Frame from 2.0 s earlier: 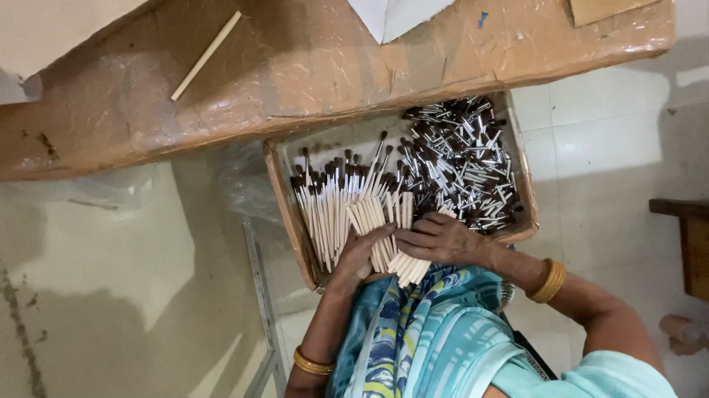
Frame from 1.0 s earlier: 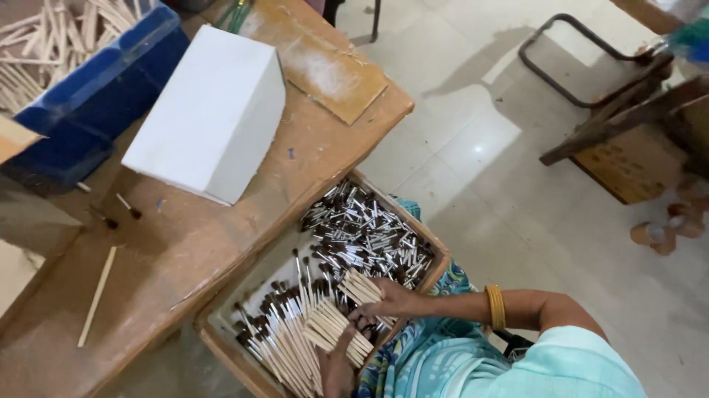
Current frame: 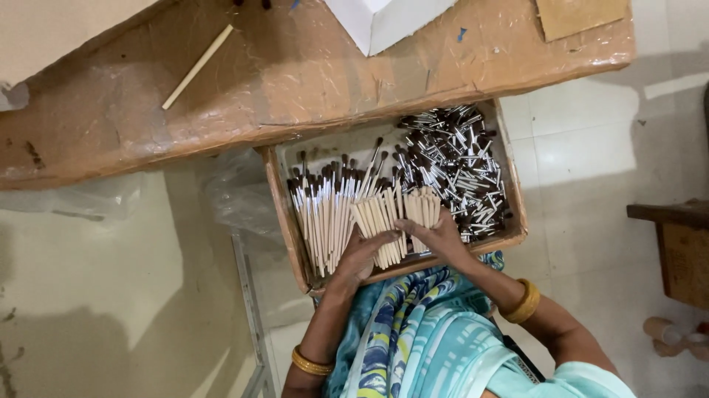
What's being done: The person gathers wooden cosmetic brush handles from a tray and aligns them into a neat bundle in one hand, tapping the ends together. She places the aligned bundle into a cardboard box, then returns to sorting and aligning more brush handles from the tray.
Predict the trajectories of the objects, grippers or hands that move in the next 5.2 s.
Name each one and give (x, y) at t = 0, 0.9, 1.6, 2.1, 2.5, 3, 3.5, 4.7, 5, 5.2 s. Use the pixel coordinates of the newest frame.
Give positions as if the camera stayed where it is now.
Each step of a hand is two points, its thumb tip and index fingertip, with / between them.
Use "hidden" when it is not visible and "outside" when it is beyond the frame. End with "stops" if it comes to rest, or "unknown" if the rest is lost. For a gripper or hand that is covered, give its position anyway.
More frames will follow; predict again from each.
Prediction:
bundle of wooden brush handles: (422, 212) (410, 261) (427, 213) (399, 262) (401, 262) (409, 258) (432, 203) (403, 261) (439, 208) (421, 206)
fanned bunch of wooden brush handles: (379, 224) (371, 223) (365, 230) (369, 222) (366, 222) (367, 225) (372, 223) (368, 222) (368, 226) (378, 228)
left hand: (395, 235)/(380, 216) (385, 235)/(393, 217) (378, 237)/(390, 213) (384, 244)/(394, 215) (385, 248)/(394, 210) (386, 246)/(379, 220) (393, 236)/(397, 196) (389, 240)/(397, 208) (379, 230)/(392, 195) (393, 237)/(396, 202)
right hand: (402, 221)/(402, 214) (405, 247)/(397, 242) (418, 230)/(421, 214) (404, 245)/(389, 240) (414, 249)/(394, 239) (418, 240)/(397, 235) (409, 219)/(405, 204) (408, 241)/(395, 237) (414, 226)/(414, 210) (401, 225)/(400, 204)

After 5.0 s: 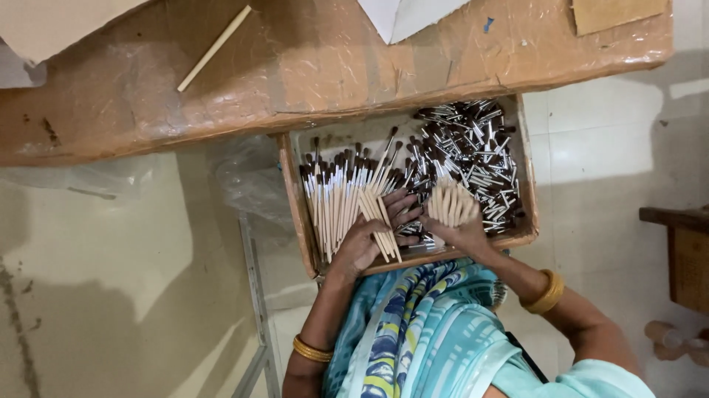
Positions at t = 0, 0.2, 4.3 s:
bundle of wooden brush handles: (450, 206) (432, 203) (531, 45)
left hand: (389, 225)/(404, 191) (403, 233)/(406, 198) (444, 190)/(431, 166)
right hand: (424, 224)/(425, 207) (411, 222)/(411, 201) (484, 77)/(498, 51)

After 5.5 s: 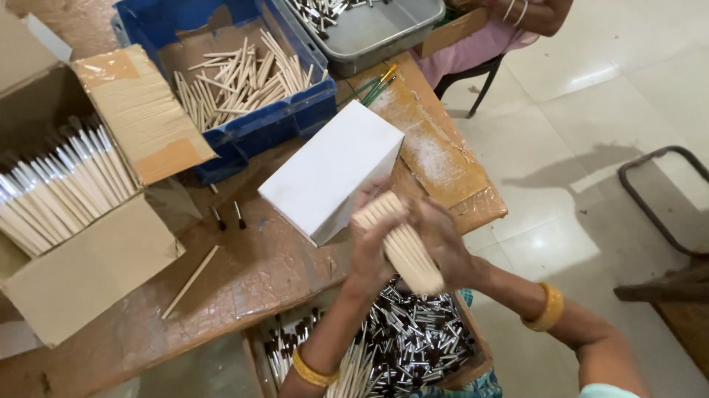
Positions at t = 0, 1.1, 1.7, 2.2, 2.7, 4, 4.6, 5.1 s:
bundle of wooden brush handles: (399, 243) (413, 199) (430, 185) (364, 143) (336, 145) (451, 122) (409, 113) (430, 131)
white cardboard box: (330, 169) (305, 167) (295, 141) (241, 134) (210, 152) (306, 173) (292, 191) (292, 191)
left hand: (408, 218)/(392, 181) (312, 236)/(241, 202) (252, 218)/(236, 193) (218, 224)/(228, 205) (236, 235)/(208, 230) (299, 236)/(242, 204) (426, 246)/(424, 204) (430, 249)/(425, 204)
right hand: (398, 287)/(400, 235) (388, 189)/(397, 190) (432, 154)/(437, 157) (343, 136)/(356, 135) (306, 151)/(323, 144) (434, 104)/(444, 105) (385, 109)/(400, 106) (402, 124)/(416, 122)

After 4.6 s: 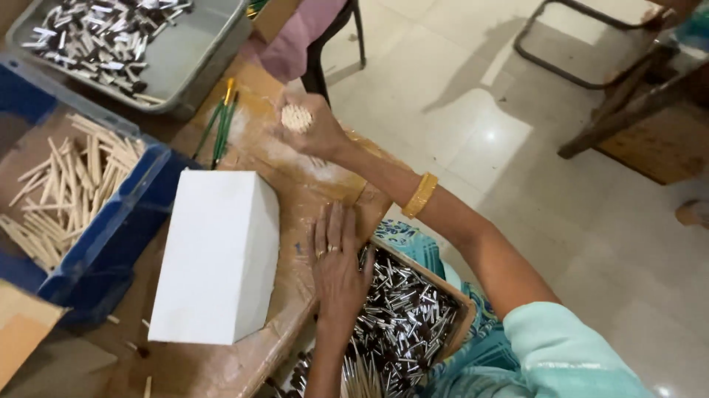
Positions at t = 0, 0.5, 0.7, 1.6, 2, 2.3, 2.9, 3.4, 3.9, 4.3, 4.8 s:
bundle of wooden brush handles: (298, 122) (327, 133) (334, 130) (361, 376) (396, 392) (351, 387) (310, 379) (317, 382) (340, 375) outside (323, 385)
left hand: (370, 250)/(350, 213) (378, 248)/(353, 207) (376, 243)/(353, 204) (372, 368)/(384, 361) outside/(410, 382) (373, 391)/(366, 377) (332, 378)/(327, 362) (345, 383)/(337, 365) (353, 382)/(336, 370) (348, 396)/(341, 390) (350, 382)/(337, 366)
right hand: (270, 128)/(285, 118) (294, 137)/(308, 129) (301, 133)/(316, 125) outside (343, 305)/(341, 299) (336, 253)/(343, 253) (326, 275)/(323, 263) (320, 312)/(321, 315) (336, 297)/(331, 298) (331, 248)/(329, 249) (323, 314)/(324, 319)

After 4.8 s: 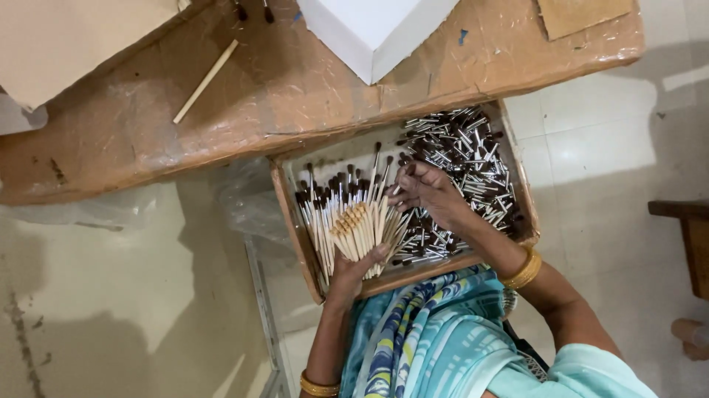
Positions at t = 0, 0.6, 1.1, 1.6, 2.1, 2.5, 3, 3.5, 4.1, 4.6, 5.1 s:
bundle of wooden brush handles: (356, 233) (370, 235) (335, 253) (335, 241) (346, 233) (369, 237) (327, 254) (342, 235) (347, 249) (327, 237) (344, 233)
left hand: (385, 248)/(375, 230) (388, 250)/(376, 235) (360, 255)/(351, 248) (359, 250)/(355, 240) (375, 249)/(372, 235) (381, 249)/(374, 236) (353, 260)/(345, 252) (369, 249)/(365, 238) (360, 258)/(348, 242) (355, 247)/(350, 236) (376, 241)/(371, 232)
right hand: (405, 178)/(400, 183) (404, 194)/(402, 196) (413, 145)/(416, 147) (403, 141)/(403, 130) (401, 187)/(396, 189) (394, 198)/(393, 202) (416, 139)/(399, 120) (394, 186)/(388, 188) (412, 152)/(420, 159) (398, 158)/(399, 151) (397, 191)/(394, 195)

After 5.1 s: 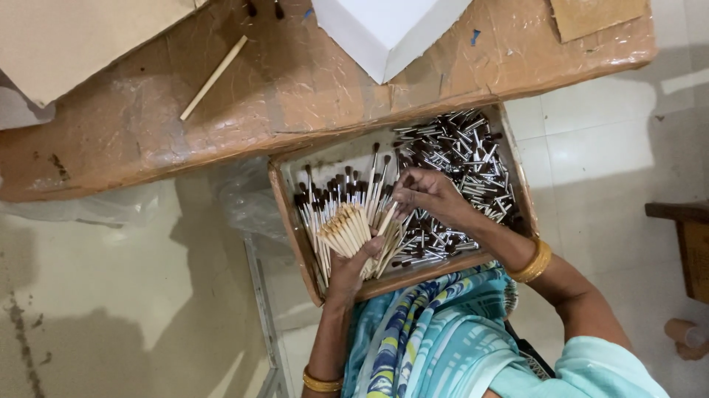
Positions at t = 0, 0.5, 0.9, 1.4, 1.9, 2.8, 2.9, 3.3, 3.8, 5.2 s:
bundle of wooden brush handles: (347, 232) (344, 249) (338, 230) (359, 234) (332, 237) (366, 238) (353, 241) (336, 237) (353, 224) (362, 239)
left hand: (379, 240)/(374, 230) (364, 260)/(356, 251) (366, 241)/(363, 230) (378, 240)/(367, 228) (359, 242)/(352, 230) (376, 244)/(369, 233) (369, 248)/(362, 240) (365, 244)/(358, 233) (385, 235)/(381, 223) (379, 241)/(366, 228)
right hand: (401, 190)/(397, 194) (399, 149)/(398, 151) (395, 165)/(392, 164) (393, 193)/(390, 198) (402, 146)/(402, 147) (403, 174)/(396, 163) (422, 149)/(418, 140) (417, 143)/(419, 135) (401, 192)/(398, 193) (395, 191)/(393, 196)

